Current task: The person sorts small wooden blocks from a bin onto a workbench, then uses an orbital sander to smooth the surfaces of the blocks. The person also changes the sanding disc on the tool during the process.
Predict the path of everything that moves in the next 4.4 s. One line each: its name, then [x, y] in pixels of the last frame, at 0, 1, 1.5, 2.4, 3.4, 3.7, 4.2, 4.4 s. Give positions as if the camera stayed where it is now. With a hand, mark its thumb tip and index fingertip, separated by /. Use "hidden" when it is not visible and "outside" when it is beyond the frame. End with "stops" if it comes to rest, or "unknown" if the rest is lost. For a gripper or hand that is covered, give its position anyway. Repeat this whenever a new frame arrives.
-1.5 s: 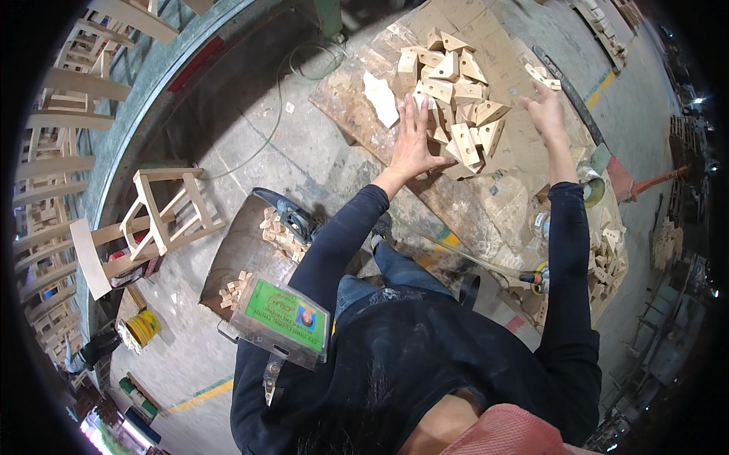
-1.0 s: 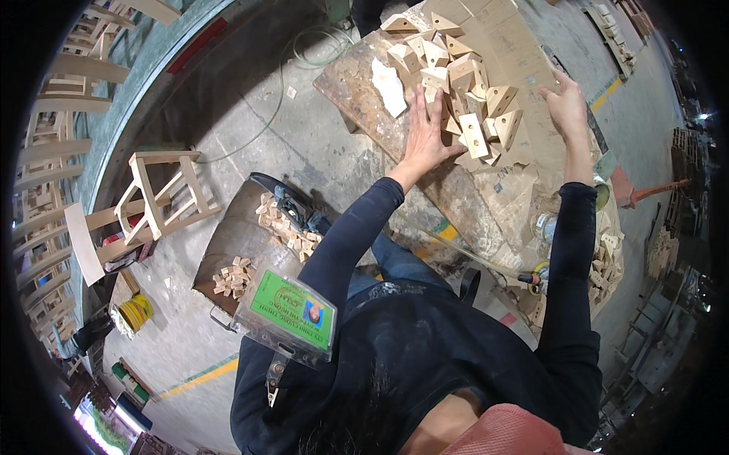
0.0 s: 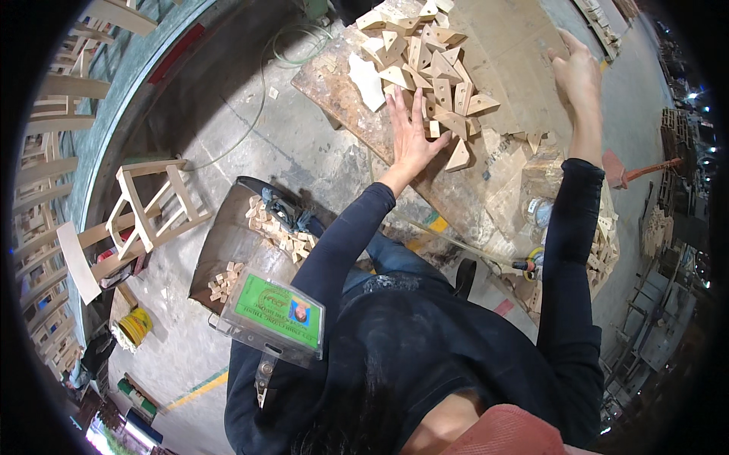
large torn cardboard sheet: [513, 68] [552, 88] [596, 119] [605, 84] [571, 69] [573, 65] [570, 66] [566, 63]
pile of triangular wooden blocks: [424, 68] [423, 73] [422, 70] [426, 84] stops
left hand: [447, 135]/[419, 89] [468, 169]/[477, 162] [494, 123]/[496, 98] [439, 14]/[426, 1] [381, 29]/[386, 25] [375, 27]/[382, 22] [414, 41]/[413, 27] [418, 42]/[415, 30]
right hand: [554, 49]/[558, 28] [605, 77]/[611, 62] [651, 129]/[658, 117] [652, 140]/[654, 129] [620, 130]/[625, 117] [622, 133]/[630, 123] [617, 143]/[628, 134] [613, 142]/[625, 133]

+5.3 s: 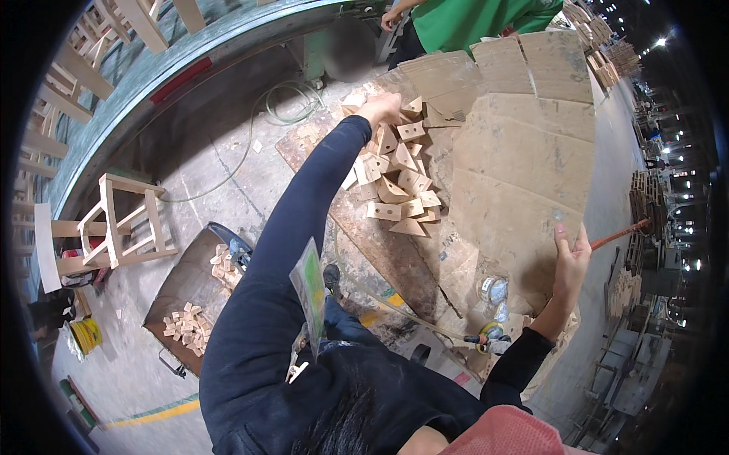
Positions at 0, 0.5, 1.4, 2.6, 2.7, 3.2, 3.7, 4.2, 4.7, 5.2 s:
large torn cardboard sheet: [526, 162] [518, 161] [534, 173] [405, 131] [335, 149] [250, 296] [215, 327] [210, 314] stops
wooden block with two holes: hidden [401, 108] [401, 123] hidden hidden hidden hidden hidden hidden hidden
left hand: [400, 123]/[395, 111] [390, 116]/[390, 87] [381, 119]/[388, 116] [246, 299]/[253, 296] [234, 303]/[255, 294] [232, 357]/[236, 352] [223, 364]/[228, 361] [259, 395]/[255, 393] [222, 354]/[220, 347] [334, 302]/[335, 295]
right hand: [562, 226]/[570, 210] [556, 228]/[565, 213] [568, 245]/[575, 230] [462, 203]/[478, 166] [373, 213]/[391, 187] [241, 326]/[247, 314] [294, 354]/[300, 345] [312, 353]/[321, 352] [495, 335]/[496, 347] [490, 346]/[499, 350]

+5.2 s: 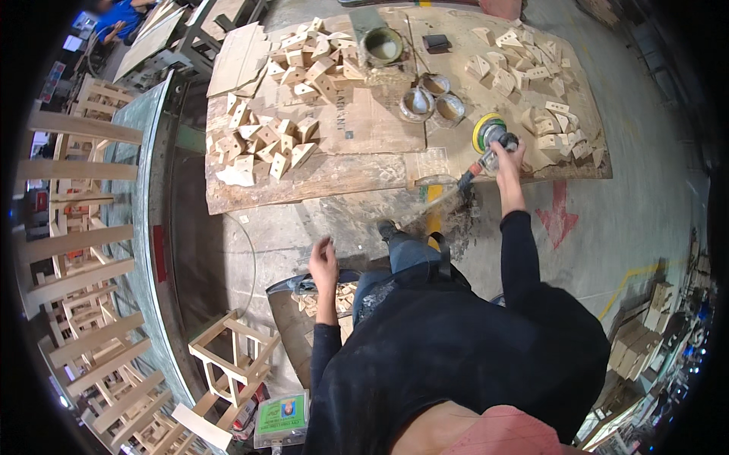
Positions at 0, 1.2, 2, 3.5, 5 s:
pneumatic orbital sander: [493, 136] [428, 159] [404, 149] [491, 122] hidden
worn grey sanding disc with blue back: [484, 127] [405, 134] [376, 126] [231, 216] [394, 454]
left hand: [331, 245]/[329, 240] [409, 164]/[405, 159] [344, 114]/[345, 123] [211, 230]/[219, 224] outside
right hand: [493, 142]/[511, 136] [446, 142]/[420, 132] [426, 143]/[406, 138] [510, 107]/[510, 107] [393, 442]/[392, 441]

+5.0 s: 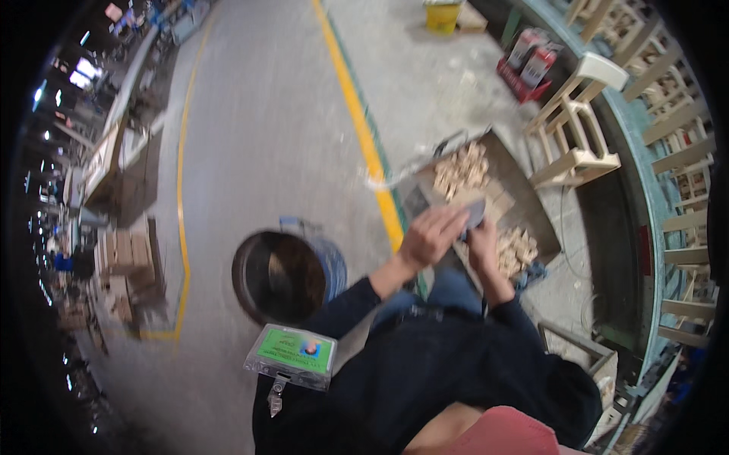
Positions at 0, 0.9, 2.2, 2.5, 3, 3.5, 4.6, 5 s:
worn grey sanding disc with blue back: [472, 215] [342, 38] outside outside outside outside outside outside
left hand: [459, 229]/[464, 214] [334, 40]/[332, 26] outside outside outside outside outside outside
right hand: [465, 215]/[463, 212] [348, 49]/[344, 48] outside outside outside outside outside outside

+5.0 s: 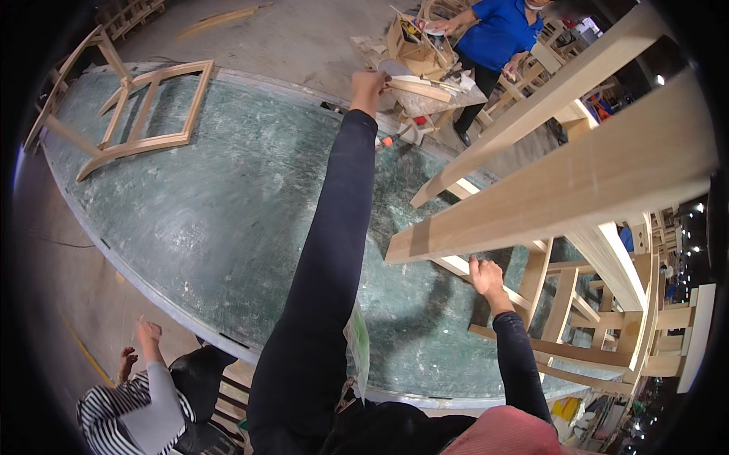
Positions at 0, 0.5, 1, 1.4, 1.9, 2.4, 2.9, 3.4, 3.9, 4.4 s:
worn grey sanding disc with blue back: [393, 71] [411, 69] [442, 58] hidden hidden hidden hidden hidden hidden hidden
new white sanding disc with blue back: hidden hidden hidden [441, 78] [406, 121] [490, 424] outside outside outside outside
round tan backing paper: hidden hidden hidden [441, 78] [406, 121] [490, 424] outside outside outside outside
left hand: [384, 74]/[386, 77] [400, 68]/[402, 68] [446, 57]/[438, 74] [436, 65]/[431, 71] [389, 144]/[400, 124] [491, 422]/[494, 411] outside outside outside outside

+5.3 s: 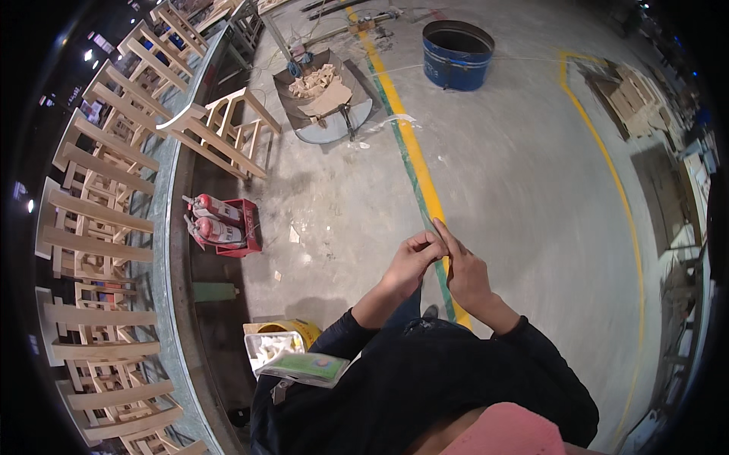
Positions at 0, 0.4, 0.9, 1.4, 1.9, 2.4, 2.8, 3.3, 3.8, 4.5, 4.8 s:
new white sanding disc with blue back: [434, 233] [412, 74] [397, 5] outside outside outside outside outside outside stops
round tan backing paper: [433, 233] [412, 74] [396, 5] outside outside outside outside [282, 24] [261, 45] hidden hidden
left hand: [443, 248]/[441, 251] [421, 77]/[421, 77] [403, 6]/[402, 8] outside outside outside outside [278, 24]/[277, 26] [259, 44]/[256, 48] outside outside
right hand: [453, 261]/[443, 222] [430, 91]/[418, 63] [405, 14]/[402, 1] outside outside outside outside outside outside outside outside

